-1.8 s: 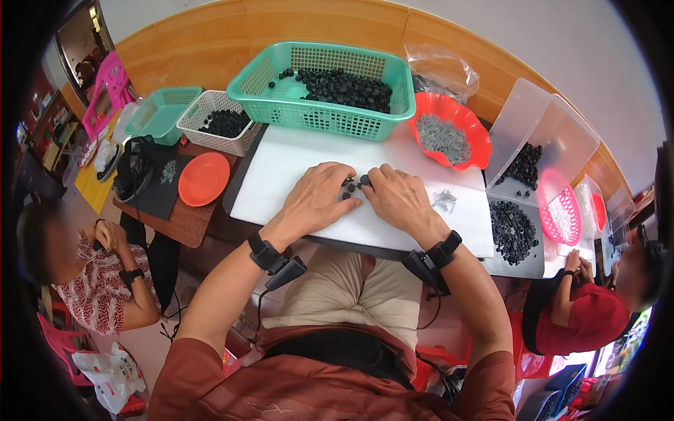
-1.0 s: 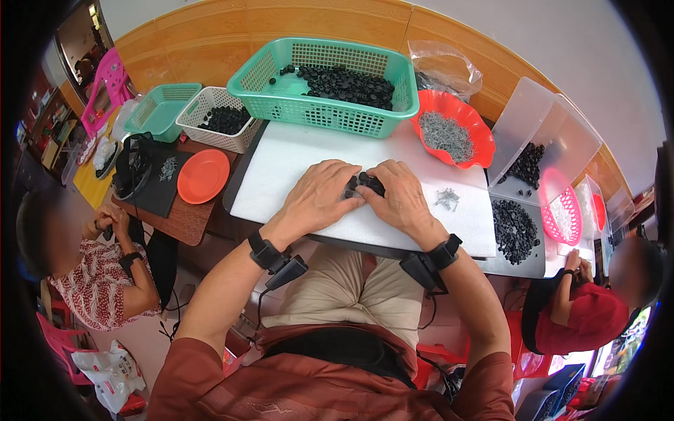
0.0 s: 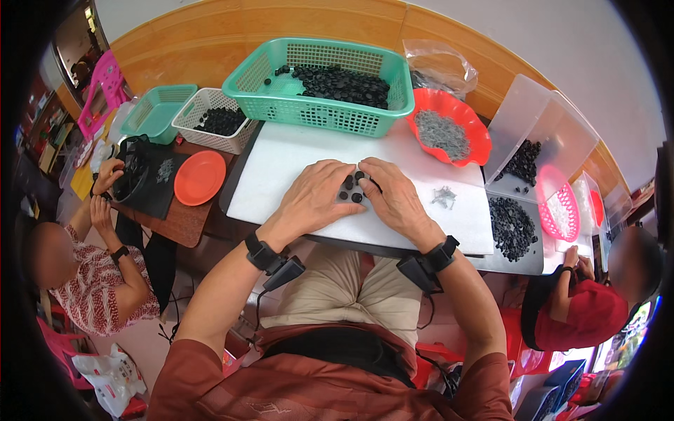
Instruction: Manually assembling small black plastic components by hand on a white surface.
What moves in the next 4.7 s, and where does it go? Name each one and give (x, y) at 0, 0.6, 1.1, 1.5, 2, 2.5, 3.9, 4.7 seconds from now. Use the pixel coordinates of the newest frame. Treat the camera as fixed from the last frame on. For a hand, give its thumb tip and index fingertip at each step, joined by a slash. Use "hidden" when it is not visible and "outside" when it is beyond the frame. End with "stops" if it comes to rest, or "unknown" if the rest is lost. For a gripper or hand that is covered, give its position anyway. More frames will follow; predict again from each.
handful of black plastic caps: (359, 186) (366, 189) (374, 190) stops
right hand: (364, 185)/(365, 169) (379, 173)/(376, 162) (395, 170)/(391, 162) (459, 189)/(462, 177) (522, 193)/(529, 185) (510, 179)/(514, 169) (496, 170)/(504, 171) (504, 166)/(511, 172)

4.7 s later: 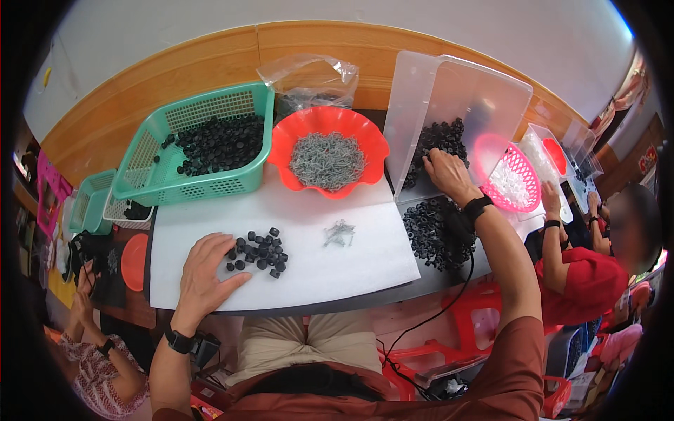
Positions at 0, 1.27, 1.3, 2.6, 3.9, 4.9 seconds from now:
handful of black plastic caps: (431, 159) (318, 225) (307, 226) (250, 245) (254, 249) (257, 247)
left hand: (245, 278)/(231, 245) (249, 274)/(231, 233) (251, 274)/(231, 232) (260, 277)/(230, 223) (262, 278)/(233, 226) (262, 279)/(235, 228)
right hand: (425, 159)/(436, 162) (302, 215)/(318, 225) (292, 217)/(308, 226) (243, 256)/(243, 238) (249, 233)/(249, 224) (250, 210)/(259, 208)

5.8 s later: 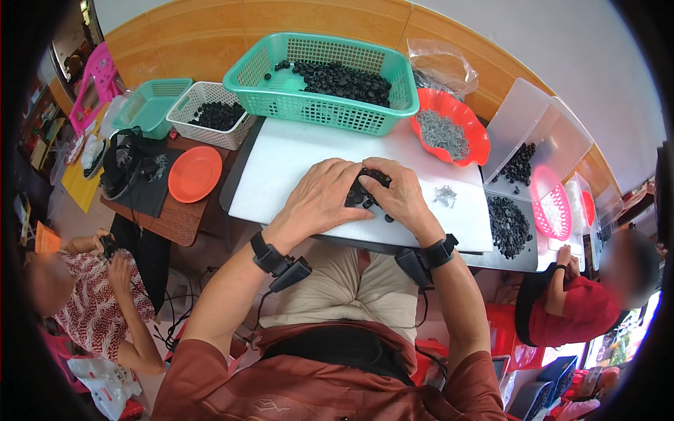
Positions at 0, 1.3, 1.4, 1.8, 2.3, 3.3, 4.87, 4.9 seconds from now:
small black plastic wheel: hidden hidden hidden hidden hidden (398, 212) (404, 258) (405, 260)
left hand: (368, 217)/(356, 165) (369, 218)/(363, 169) (368, 218)/(362, 170) (366, 214)/(363, 169) (364, 216)/(362, 168) (363, 215)/(362, 169) (399, 261)/(402, 252) (400, 262)/(402, 254)
right hand: (366, 179)/(366, 168) (423, 210)/(424, 204) (421, 211)/(422, 206) (418, 213)/(422, 207) (404, 223)/(409, 207) (398, 220)/(401, 203) (453, 213)/(451, 206) (453, 212)/(451, 205)

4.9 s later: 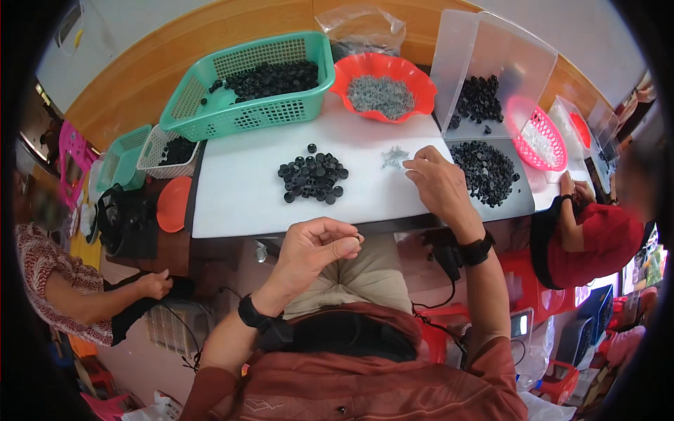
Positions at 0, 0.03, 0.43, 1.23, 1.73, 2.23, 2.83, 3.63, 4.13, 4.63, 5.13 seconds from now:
small black plastic wheel: (357, 237) (358, 239) (363, 250) (353, 237) (347, 238) (350, 243) (353, 243) (358, 244) stops
small metal pin: hidden hidden hidden (392, 205) (351, 237) (353, 241) hidden hidden hidden hidden hidden
left hand: (351, 241)/(354, 231) (352, 243)/(354, 233) (358, 254)/(361, 247) (342, 240)/(348, 232) (333, 240)/(343, 231) (336, 243)/(343, 235) (342, 244)/(349, 238) (346, 244)/(351, 245) (345, 241)/(355, 231) stops
right hand: (411, 174)/(408, 167) (412, 172)/(408, 166) (414, 168)/(411, 168) (396, 197)/(392, 192) (356, 244)/(355, 237) (356, 248)/(356, 239) (359, 250)/(361, 242) (357, 256)/(359, 233) (357, 253)/(361, 233) (359, 250)/(364, 236) (358, 246)/(364, 236)

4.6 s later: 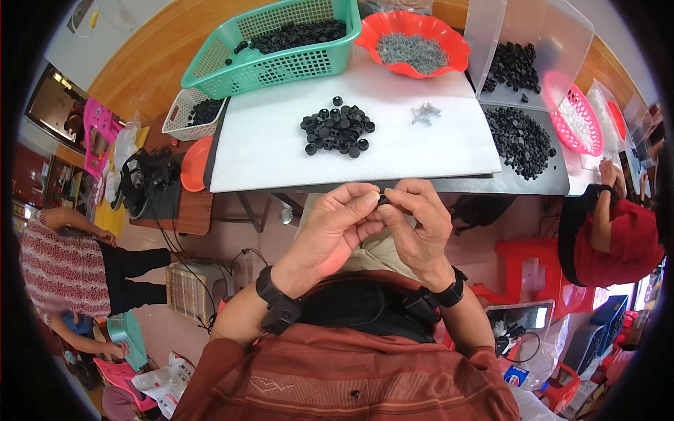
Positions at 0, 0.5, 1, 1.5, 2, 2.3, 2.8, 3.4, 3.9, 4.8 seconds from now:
small black plastic wheel: (382, 198) (384, 200) (395, 201) (396, 205) (399, 209) (402, 211) (381, 190) (357, 182) (346, 178) (352, 184)
small metal pin: hidden hidden (388, 195) (390, 211) (394, 215) (396, 217) (373, 186) (348, 182) (340, 176) hidden
round black plastic cap: (311, 149) (311, 149) (311, 149) (311, 151) (316, 159) (319, 161) (327, 163) (327, 168) (331, 170) (345, 177)
left hand: (365, 195)/(375, 191) (369, 200)/(379, 192) (311, 161)/(303, 149) (309, 156)/(304, 150) (314, 165)/(314, 155) (319, 170)/(319, 159) (324, 174)/(328, 158) (315, 175)/(322, 160) (318, 177)/(329, 160) (334, 186)/(343, 172)
right hand: (380, 208)/(387, 192) (380, 205)/(386, 193) (388, 206)/(399, 192) (390, 211)/(401, 197) (393, 216)/(401, 202) (396, 216)/(404, 203) (374, 198)/(384, 182) (350, 189)/(360, 173) (340, 186)/(349, 170) (347, 194)/(356, 178)

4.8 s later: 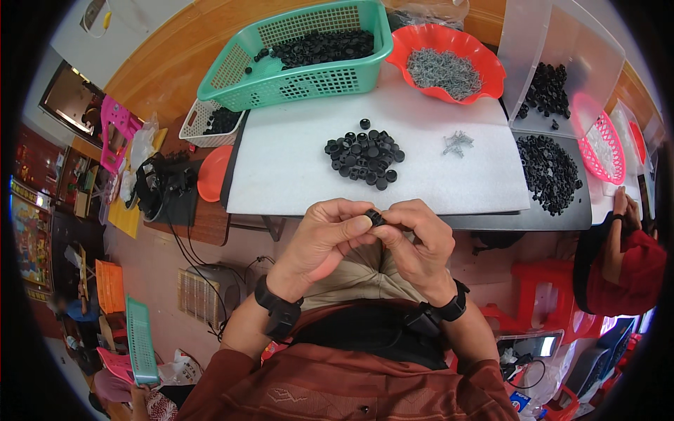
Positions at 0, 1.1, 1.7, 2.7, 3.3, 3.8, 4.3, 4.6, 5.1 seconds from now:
small black plastic wheel: (379, 220) (390, 226) (393, 226) (401, 235) (407, 237) (407, 238) (410, 240) stops
round black plastic cap: (373, 216) (386, 222) (389, 223) (398, 233) (405, 235) stops
left hand: (360, 221)/(369, 206) (375, 228)/(383, 215) (380, 229)/(387, 214) (387, 240)/(396, 224) (394, 242)/(404, 227) (392, 244)/(399, 231) (395, 242)/(403, 230) stops
right hand: (373, 231)/(383, 215) (385, 231)/(395, 220) (394, 231)/(398, 217) (393, 239)/(406, 230) (397, 240)/(411, 228) (399, 243)/(409, 225) (400, 246)/(416, 234) (403, 246)/(420, 235) (406, 244)/(419, 228)

